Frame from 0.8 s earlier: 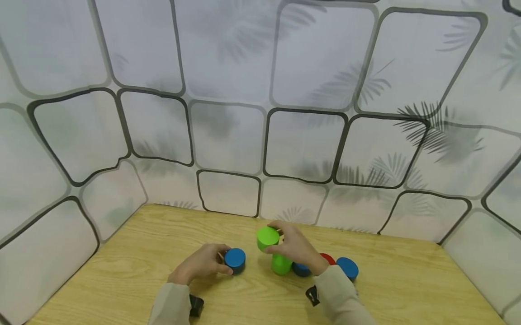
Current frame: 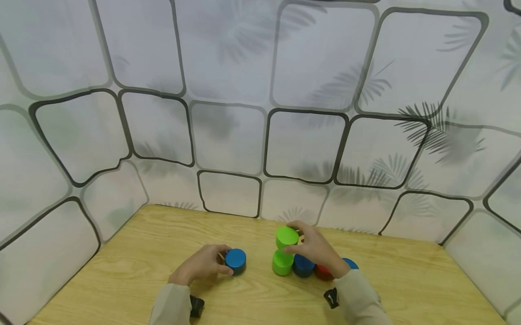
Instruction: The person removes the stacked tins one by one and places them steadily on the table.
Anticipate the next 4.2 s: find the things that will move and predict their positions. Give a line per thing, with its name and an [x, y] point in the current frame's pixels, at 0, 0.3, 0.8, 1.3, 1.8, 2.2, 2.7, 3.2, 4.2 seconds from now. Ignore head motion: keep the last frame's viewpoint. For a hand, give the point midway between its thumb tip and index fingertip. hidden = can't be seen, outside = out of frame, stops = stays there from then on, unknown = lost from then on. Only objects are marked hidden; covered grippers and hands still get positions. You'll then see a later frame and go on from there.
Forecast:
green round tin: [287, 238] [293, 240] [303, 242] [310, 244] [317, 248] [323, 249] [332, 252] [338, 254] [352, 258]
right hand: [282, 237] [288, 237] [299, 240] [306, 241] [312, 245] [319, 248] [326, 251] [332, 253] [348, 257]

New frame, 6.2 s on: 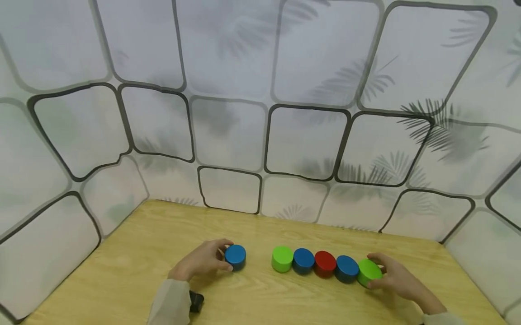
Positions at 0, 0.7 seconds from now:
blue round tin: [235, 257] [246, 257]
right hand: [367, 268] [373, 248]

